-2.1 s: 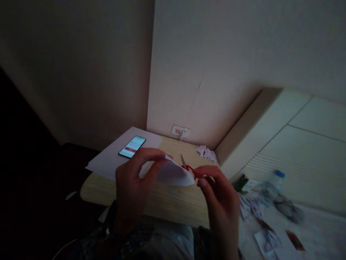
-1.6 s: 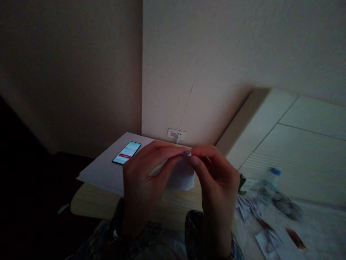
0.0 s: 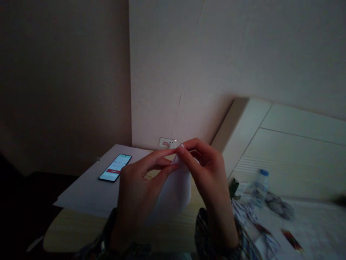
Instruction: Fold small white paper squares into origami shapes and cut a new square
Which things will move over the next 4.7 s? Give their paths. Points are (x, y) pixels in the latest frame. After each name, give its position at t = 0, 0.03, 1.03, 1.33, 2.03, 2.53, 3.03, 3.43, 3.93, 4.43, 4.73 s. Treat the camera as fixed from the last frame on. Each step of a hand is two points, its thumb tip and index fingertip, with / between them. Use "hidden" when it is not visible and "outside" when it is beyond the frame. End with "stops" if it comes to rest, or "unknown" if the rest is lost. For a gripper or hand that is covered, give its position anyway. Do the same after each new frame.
folded white paper sheet: (174, 192) (174, 193) (171, 187) (170, 184) (169, 168) (172, 165) (173, 164) (174, 165) (177, 166) (178, 168) (177, 174)
left hand: (175, 163)/(178, 151) (176, 163)/(179, 151) (173, 157)/(175, 155) (169, 155)/(173, 157) (165, 147)/(171, 151) (169, 149)/(171, 158) (167, 148)/(170, 158) (172, 147)/(172, 155) (174, 148)/(173, 158) (177, 151)/(178, 156) (173, 154)/(175, 163)
right hand: (177, 148)/(177, 153) (177, 148)/(178, 153) (174, 151)/(180, 159) (171, 147)/(179, 156) (171, 135)/(172, 142) (172, 133)/(177, 141) (171, 138)/(174, 144) (175, 144)/(183, 152) (180, 142)/(180, 146) (180, 139)/(184, 147) (176, 141)/(177, 148)

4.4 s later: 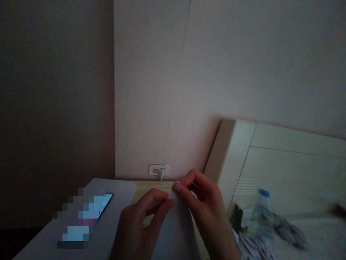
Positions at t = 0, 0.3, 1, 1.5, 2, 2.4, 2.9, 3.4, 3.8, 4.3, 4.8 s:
folded white paper sheet: (175, 233) (174, 246) outside outside outside outside outside outside outside outside outside
left hand: (171, 199)/(173, 206) (166, 205)/(169, 218) (164, 224)/(166, 219) (161, 235)/(162, 240) (155, 255)/(161, 245) (156, 255)/(160, 243) (153, 255)/(158, 248) (143, 252)/(149, 243) (143, 257)/(147, 258) outside (145, 249)/(150, 248)
right hand: (174, 184)/(180, 194) (169, 190)/(171, 199) (177, 215)/(180, 228) (176, 221)/(181, 236) (180, 230)/(173, 242) (180, 251)/outside (178, 250)/outside (172, 248)/(166, 249) (161, 247)/(165, 254) (164, 219)/(172, 227) (174, 201)/(166, 217)

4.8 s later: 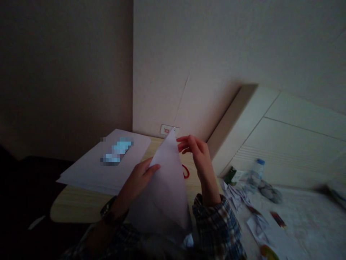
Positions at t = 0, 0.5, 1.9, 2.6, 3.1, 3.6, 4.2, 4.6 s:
folded white paper sheet: (164, 191) (163, 188) (158, 190) (158, 188) (157, 188) (158, 188) (161, 186) (160, 185)
left hand: (161, 163)/(164, 166) (162, 161)/(161, 160) stops
right hand: (186, 135)/(177, 147) (171, 165)/(171, 163) (163, 187)/(162, 172) (155, 171)/(155, 162) (155, 170)/(154, 161) (160, 174)/(159, 163) (178, 196)/(178, 180) (180, 185)/(177, 176)

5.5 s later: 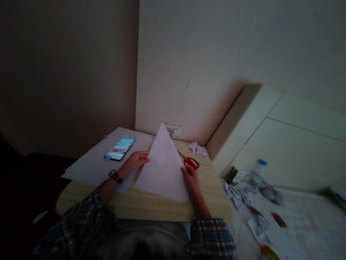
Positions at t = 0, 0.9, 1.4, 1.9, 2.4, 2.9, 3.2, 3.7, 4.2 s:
folded white paper sheet: (163, 168) (159, 165) (159, 164) (157, 165) (159, 162) (162, 165) (161, 164) (161, 158) (161, 160)
left hand: (152, 157)/(153, 154) (148, 155)/(147, 152) (144, 153)/(144, 149) (146, 155)/(147, 153) (148, 160)/(149, 156) (151, 167)/(153, 162) (150, 167)/(151, 163) (149, 165)/(150, 161) (148, 165)/(147, 161)
right hand: (180, 167)/(180, 164) (179, 169)/(180, 165) (185, 166)/(186, 163) (181, 168)/(181, 165) (182, 169)/(184, 163) (177, 173)/(177, 168) stops

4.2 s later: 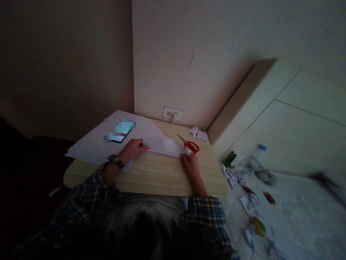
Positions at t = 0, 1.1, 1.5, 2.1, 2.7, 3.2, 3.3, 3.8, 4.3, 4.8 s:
left hand: (148, 147)/(148, 144) (150, 150)/(163, 151) (152, 152)/(163, 151) (167, 166)/(173, 160) (159, 156)/(164, 154) (159, 155)/(160, 154) (159, 155)/(160, 153) (157, 152)/(158, 147) (156, 152)/(156, 147) (155, 151)/(156, 146)

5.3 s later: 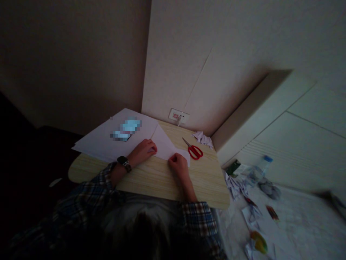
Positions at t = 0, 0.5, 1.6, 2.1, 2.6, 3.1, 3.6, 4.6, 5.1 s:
right hand: (168, 158)/(170, 155) (166, 157)/(168, 154) (168, 159)/(171, 156) (168, 160)/(170, 158) (180, 164)/(182, 162) (180, 163)/(182, 161) (183, 162)/(185, 161) (187, 167)/(191, 154) (188, 166)/(185, 164)

